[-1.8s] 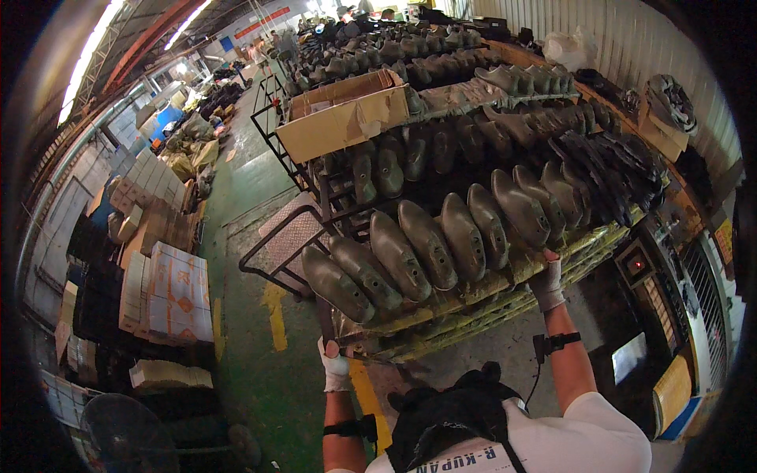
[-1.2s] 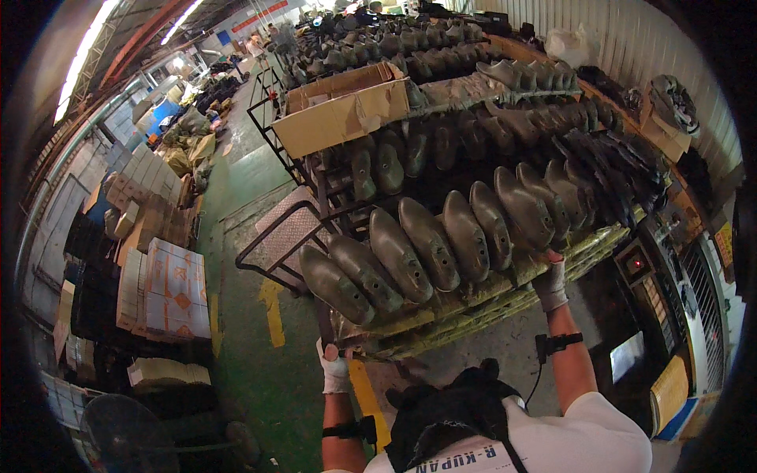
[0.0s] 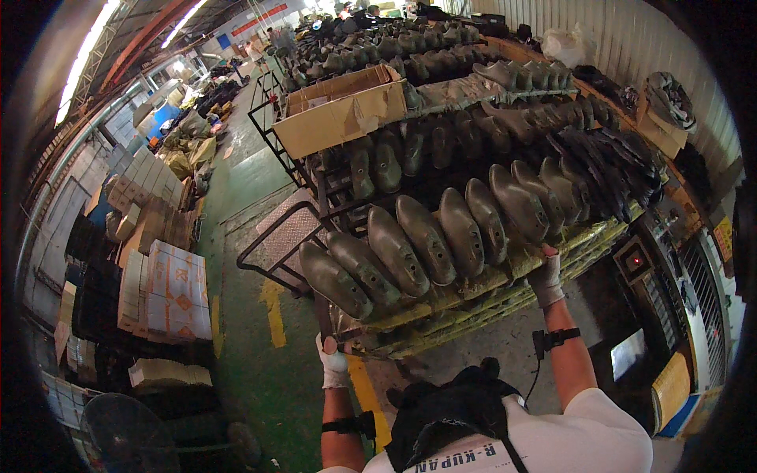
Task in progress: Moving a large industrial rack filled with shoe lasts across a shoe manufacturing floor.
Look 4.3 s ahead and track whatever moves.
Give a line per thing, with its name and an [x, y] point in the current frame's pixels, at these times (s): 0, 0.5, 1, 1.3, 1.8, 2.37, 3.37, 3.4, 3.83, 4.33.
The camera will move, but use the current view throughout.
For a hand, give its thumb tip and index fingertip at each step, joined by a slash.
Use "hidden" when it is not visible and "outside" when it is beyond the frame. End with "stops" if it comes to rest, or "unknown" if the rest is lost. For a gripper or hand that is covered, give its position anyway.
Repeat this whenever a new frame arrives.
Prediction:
yellow metal rack of shoe lasts: [477, 272] [477, 271] [483, 270] [474, 272] [481, 270] [477, 269] [501, 259] [507, 260] [486, 266] [482, 262]
left hand: [323, 334]/[333, 333] [327, 338]/[328, 329] [347, 339]/[335, 326] [330, 344]/[333, 327] [333, 334]/[331, 324] [317, 336]/[327, 329] [315, 337]/[320, 328] [317, 336]/[321, 327] [319, 332]/[326, 328] [333, 329]/[332, 320]
right hand: [549, 246]/[531, 235] [550, 246]/[533, 235] [557, 253]/[545, 244] [548, 250]/[540, 243] [551, 250]/[538, 240] [546, 245]/[529, 238] [539, 254]/[529, 251] [544, 256]/[534, 251] [548, 248]/[533, 241] [549, 244]/[535, 235]

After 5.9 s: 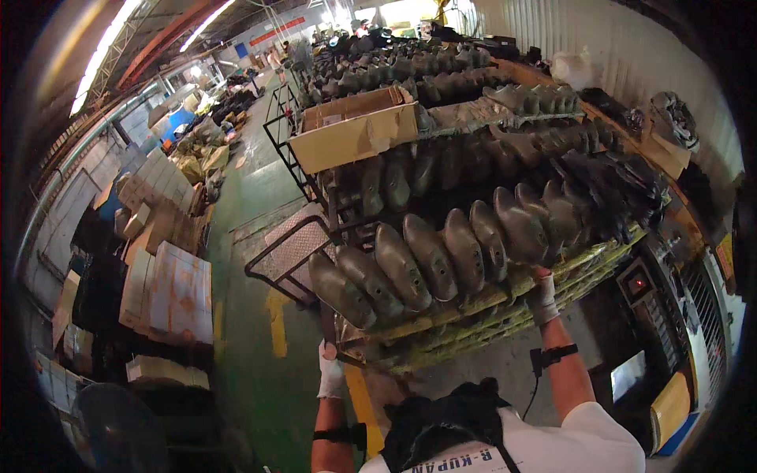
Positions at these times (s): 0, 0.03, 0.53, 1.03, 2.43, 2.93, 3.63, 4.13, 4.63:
left hand: [332, 342]/[331, 333] [332, 340]/[331, 332] [319, 325]/[329, 315] [320, 324]/[337, 321] [320, 321]/[340, 321] [316, 324]/[336, 322] stops

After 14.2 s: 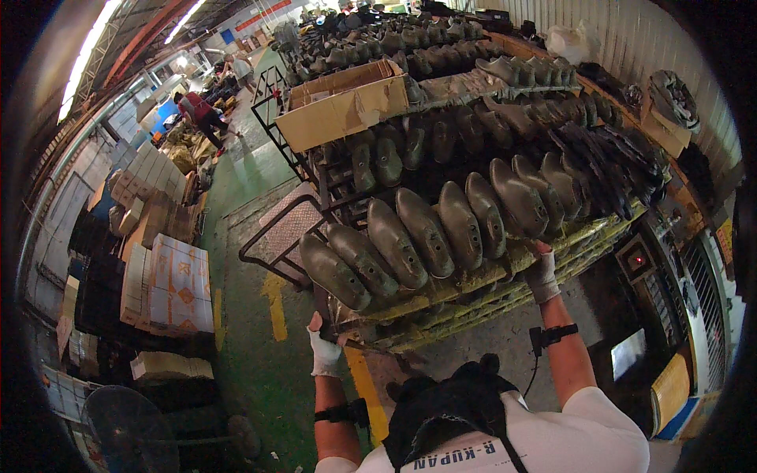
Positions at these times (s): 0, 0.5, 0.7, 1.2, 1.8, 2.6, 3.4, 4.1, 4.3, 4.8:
right hand: [538, 243]/[523, 235] [539, 243]/[525, 237] [540, 244]/[526, 235] [526, 257]/[526, 239] [533, 251]/[526, 236] [541, 243]/[525, 236] [542, 245]/[527, 238] [541, 246]/[526, 238] [539, 247]/[524, 240] [526, 263]/[531, 245]

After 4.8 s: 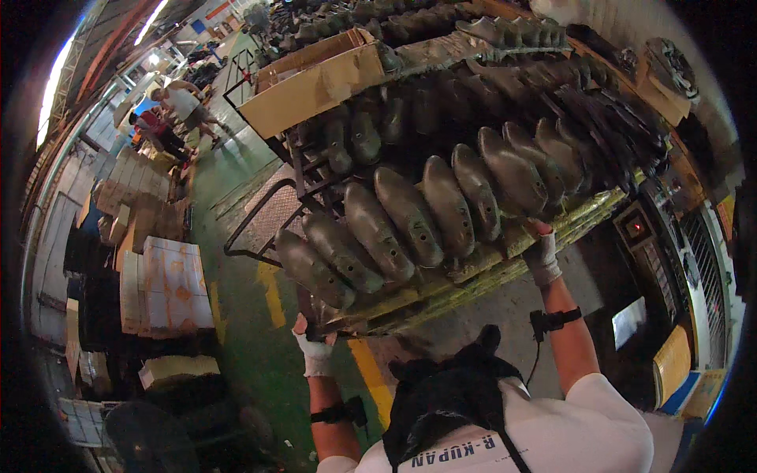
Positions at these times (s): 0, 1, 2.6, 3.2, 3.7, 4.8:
yellow metal rack of shoe lasts: [466, 246] [462, 239] [467, 246] [449, 241] [451, 234] [462, 232]
left hand: [297, 313]/[311, 299] [303, 319]/[318, 304] [331, 326]/[323, 315] [325, 311]/[322, 301] [345, 312]/[332, 304] [320, 307]/[317, 298]
right hand: [521, 238]/[526, 218] [535, 217]/[521, 208] [532, 227]/[510, 220] [536, 218]/[521, 209] [543, 213]/[528, 207] [532, 218]/[510, 208]

